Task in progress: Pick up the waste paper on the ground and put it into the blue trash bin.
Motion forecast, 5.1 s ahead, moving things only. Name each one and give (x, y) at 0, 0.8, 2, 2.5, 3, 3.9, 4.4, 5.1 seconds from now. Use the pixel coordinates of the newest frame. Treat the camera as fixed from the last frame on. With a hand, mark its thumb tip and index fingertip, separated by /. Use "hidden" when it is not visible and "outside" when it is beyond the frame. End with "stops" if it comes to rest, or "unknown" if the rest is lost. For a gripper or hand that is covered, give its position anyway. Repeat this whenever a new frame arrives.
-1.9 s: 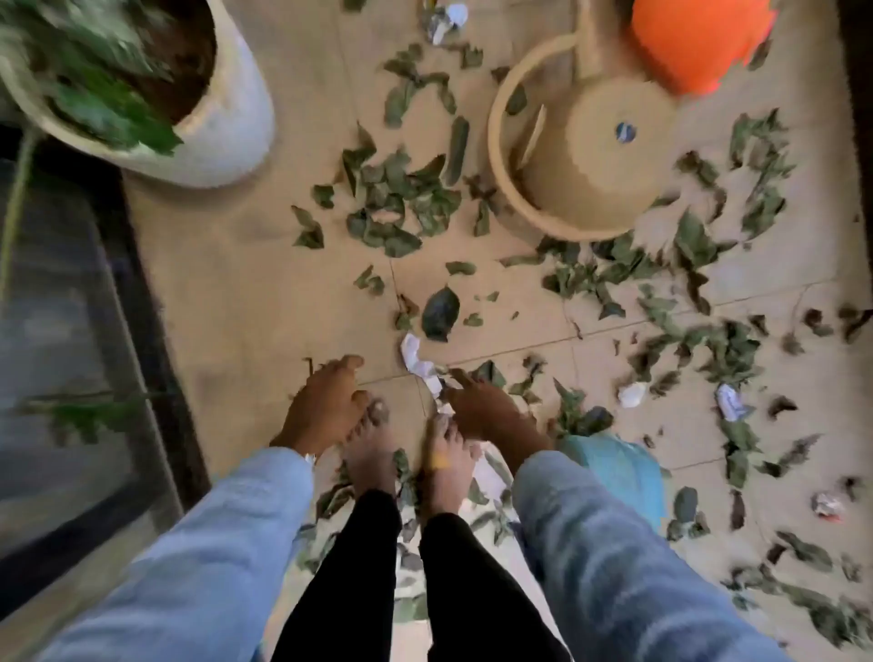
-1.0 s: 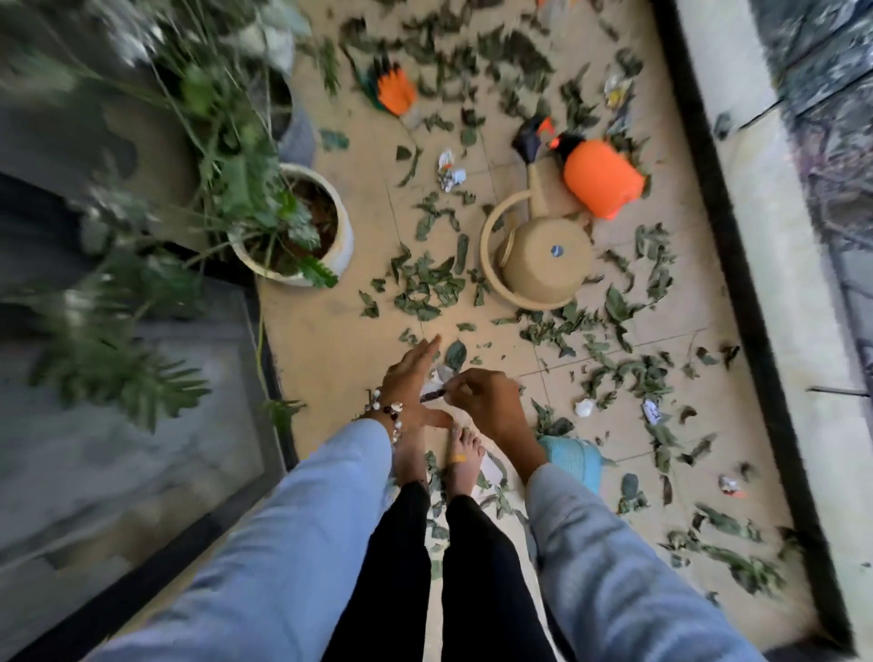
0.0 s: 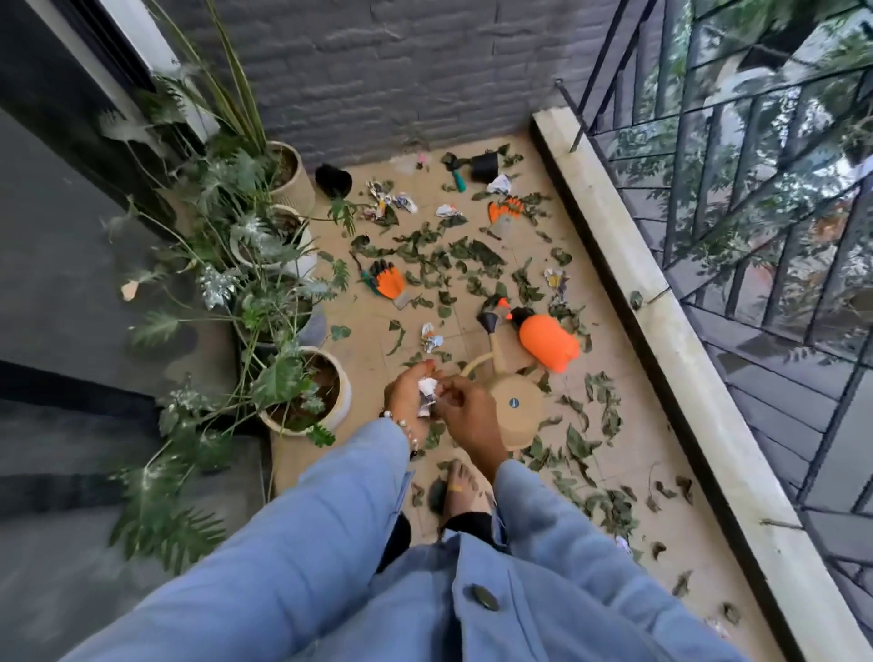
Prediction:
white crumpled paper strip: (427, 394) (368, 254) (395, 297) (403, 231) hidden hidden hidden hidden
crumpled white, blue and orange paper: (430, 337) (430, 337) (425, 315) (415, 224) (378, 195) (311, 143) (338, 188) (359, 201)
left hand: (438, 361)/(442, 370) (386, 244)/(379, 252) (406, 294)/(403, 301) (410, 195)/(418, 221) (398, 146)/(403, 179) (322, 124)/(317, 121) (349, 176)/(343, 174) (371, 189)/(357, 188)
right hand: (436, 400)/(435, 393) (447, 284)/(447, 291) (421, 309)/(422, 305) (409, 212)/(416, 209) (387, 156)/(389, 170) (382, 138)/(377, 143) (381, 190)/(376, 193) (367, 189)/(363, 189)

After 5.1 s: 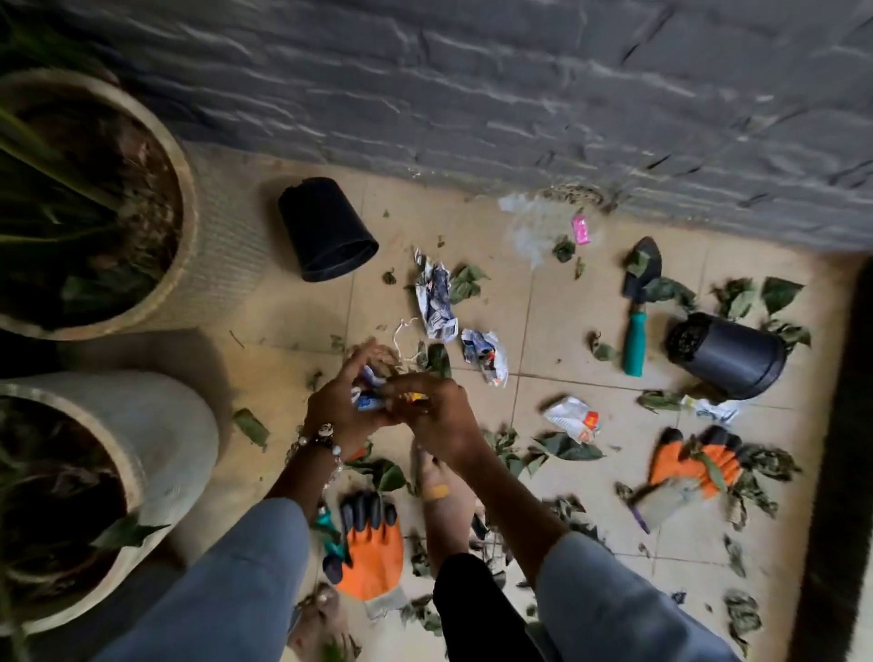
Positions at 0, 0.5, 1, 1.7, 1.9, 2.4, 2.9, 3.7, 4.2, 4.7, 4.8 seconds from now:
crumpled white, blue and orange paper: (367, 392) (348, 411) (347, 397) (344, 405) (347, 410) (360, 459) outside hidden hidden hidden hidden
crumpled multicoloured paper: (389, 382) (347, 375) (346, 359) (342, 365) (344, 369) (387, 421) hidden hidden hidden hidden hidden
left hand: (407, 410)/(374, 352) (349, 380)/(337, 393) (344, 361)/(335, 375) (342, 369)/(335, 382) (345, 375)/(336, 389) (354, 490)/(338, 537) unknown
right hand: (397, 402)/(386, 390) (411, 327)/(404, 317) (413, 329)/(413, 311) (407, 343)/(413, 351) (401, 344)/(405, 343) (498, 482)/(479, 516) unknown

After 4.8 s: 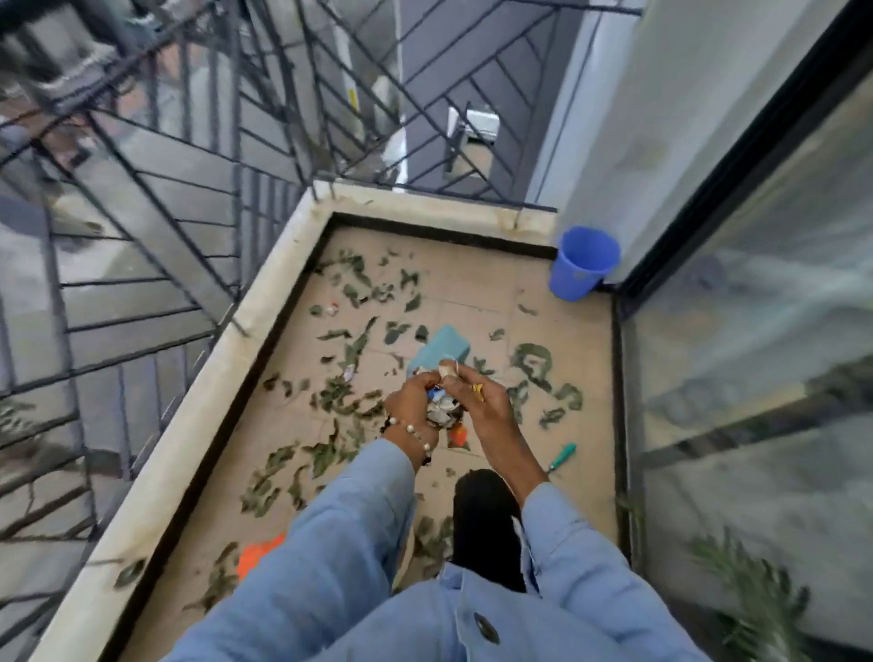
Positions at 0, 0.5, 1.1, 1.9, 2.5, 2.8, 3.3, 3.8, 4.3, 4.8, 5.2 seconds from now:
crumpled white, blue and orange paper: (445, 407) (550, 305) (572, 245) (590, 250) (583, 273) (583, 273) (583, 273) (583, 273) hidden hidden hidden
crumpled multicoloured paper: (446, 389) (553, 301) (574, 252) (600, 259) (569, 275) (569, 275) (569, 275) (569, 275) hidden hidden hidden
left hand: (441, 383)/(444, 382) (571, 235)/(577, 248) (593, 174)/(597, 186) (607, 189)/(611, 188) (579, 215)/(587, 217) (589, 187)/(591, 192) (575, 163)/(577, 166) (527, 213)/(525, 217) (511, 382)/(502, 384) (483, 500)/(471, 508) (469, 637)/(455, 649)
right hand: (442, 380)/(438, 366) (585, 234)/(577, 242) (594, 175)/(597, 175) (619, 192)/(617, 197) (609, 236)/(612, 233) (622, 209)/(625, 202) (637, 160)/(627, 159) (558, 191)/(552, 197) (501, 323)/(491, 329) (433, 434)/(419, 441) (399, 575)/(388, 577)

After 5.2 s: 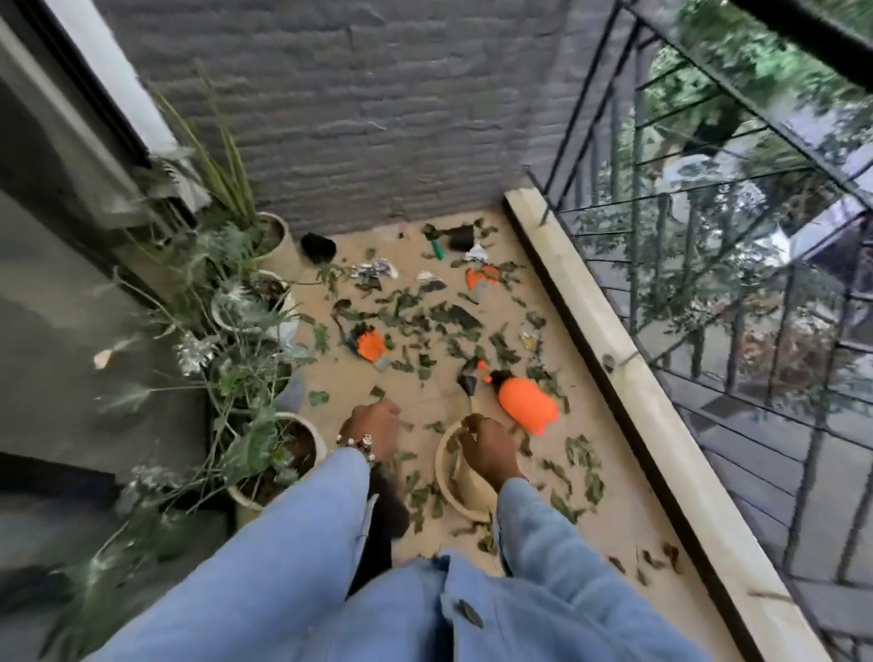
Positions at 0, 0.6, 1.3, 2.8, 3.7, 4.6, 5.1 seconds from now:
long crumpled newspaper piece: (364, 270) (364, 270) (364, 270) (357, 276) (378, 246) (395, 261) (378, 249)
crumpled blue-white printed paper: (386, 268) (386, 268) (386, 268) (378, 256) (381, 227) (398, 242) (376, 228)
white paper with orange patch: (426, 277) (426, 277) (426, 277) (426, 277) (426, 277) (413, 247) (388, 232)
left hand: (391, 420)/(396, 411) (341, 245)/(347, 245) (353, 195)/(354, 199) (351, 257)/(353, 259) (386, 217)/(384, 230) (402, 242)/(404, 245) (383, 227)/(380, 233)
right hand: (460, 430)/(464, 427) (389, 254)/(396, 259) (388, 190)/(390, 196) (377, 256)/(374, 256) (386, 224)/(382, 220) (414, 249)/(409, 247) (408, 226)/(402, 225)

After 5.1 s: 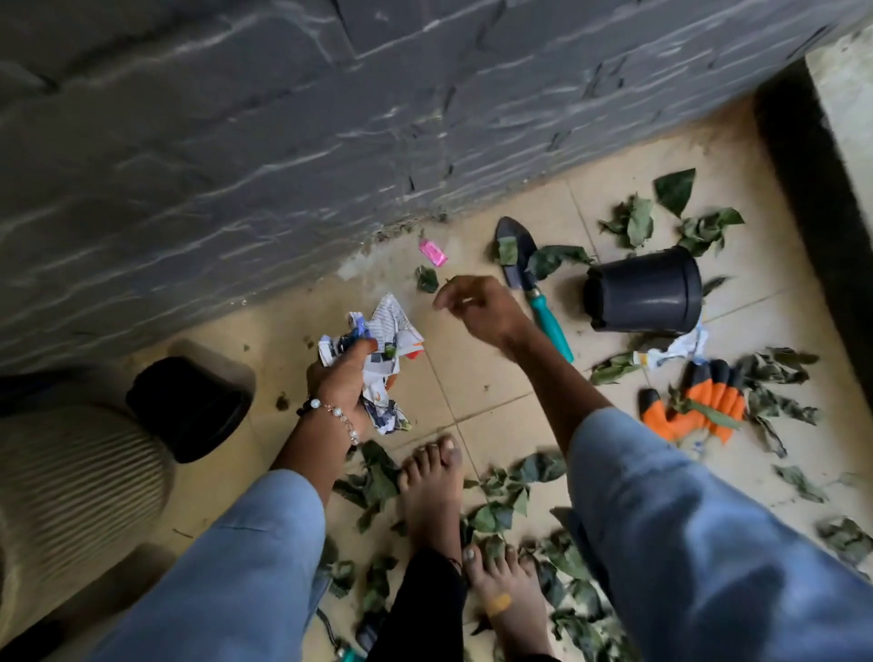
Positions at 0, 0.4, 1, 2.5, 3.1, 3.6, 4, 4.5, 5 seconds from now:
long crumpled newspaper piece: (377, 396) (352, 384) (393, 425) hidden hidden hidden hidden hidden hidden
crumpled blue-white printed paper: (353, 334) (327, 332) (371, 333) hidden hidden hidden hidden hidden hidden
white paper with orange patch: (394, 329) (368, 327) (424, 335) hidden hidden hidden hidden hidden hidden
small pink wrapper: (432, 252) (426, 247) (504, 297) hidden hidden hidden hidden hidden outside
left hand: (379, 342)/(371, 345) (356, 337)/(352, 341) (419, 347)/(399, 346) unknown
right hand: (463, 307)/(442, 302) (444, 285)/(422, 250) (501, 320)/(493, 289) unknown

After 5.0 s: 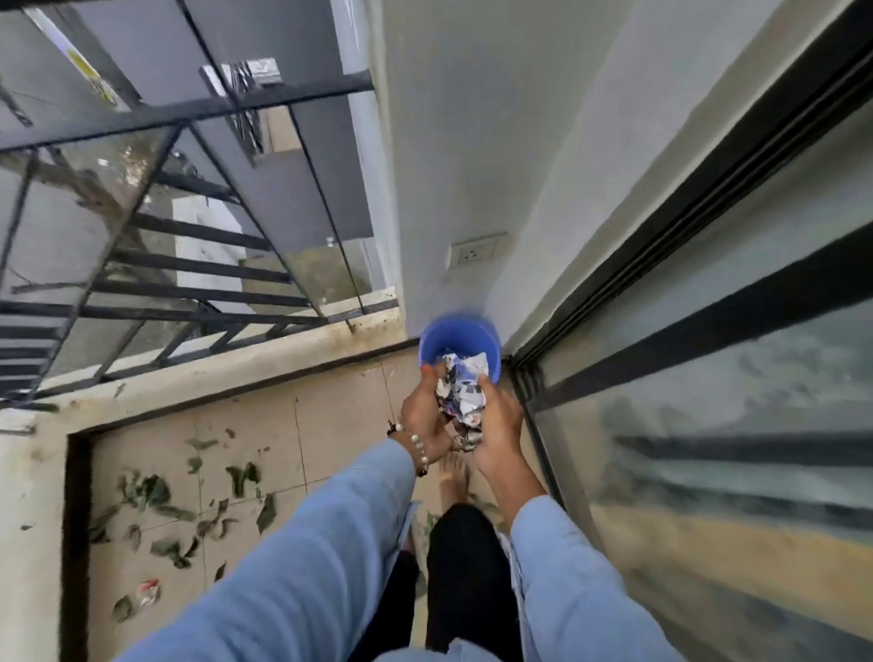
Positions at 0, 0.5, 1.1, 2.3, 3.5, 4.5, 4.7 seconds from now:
long crumpled newspaper piece: (460, 414) (459, 354) (457, 332) hidden hidden hidden hidden
crumpled blue-white printed paper: (450, 375) (447, 338) (449, 330) hidden hidden hidden hidden
white paper with orange patch: (469, 375) (468, 345) (458, 322) hidden hidden hidden hidden
small pink wrapper: (491, 438) (473, 345) hidden hidden hidden hidden hidden
left hand: (439, 363)/(471, 374) (445, 361)/(440, 352) (424, 366)/(430, 358) outside outside unknown
right hand: (474, 379)/(467, 380) (471, 343)/(468, 355) (472, 346)/(471, 343) outside outside unknown

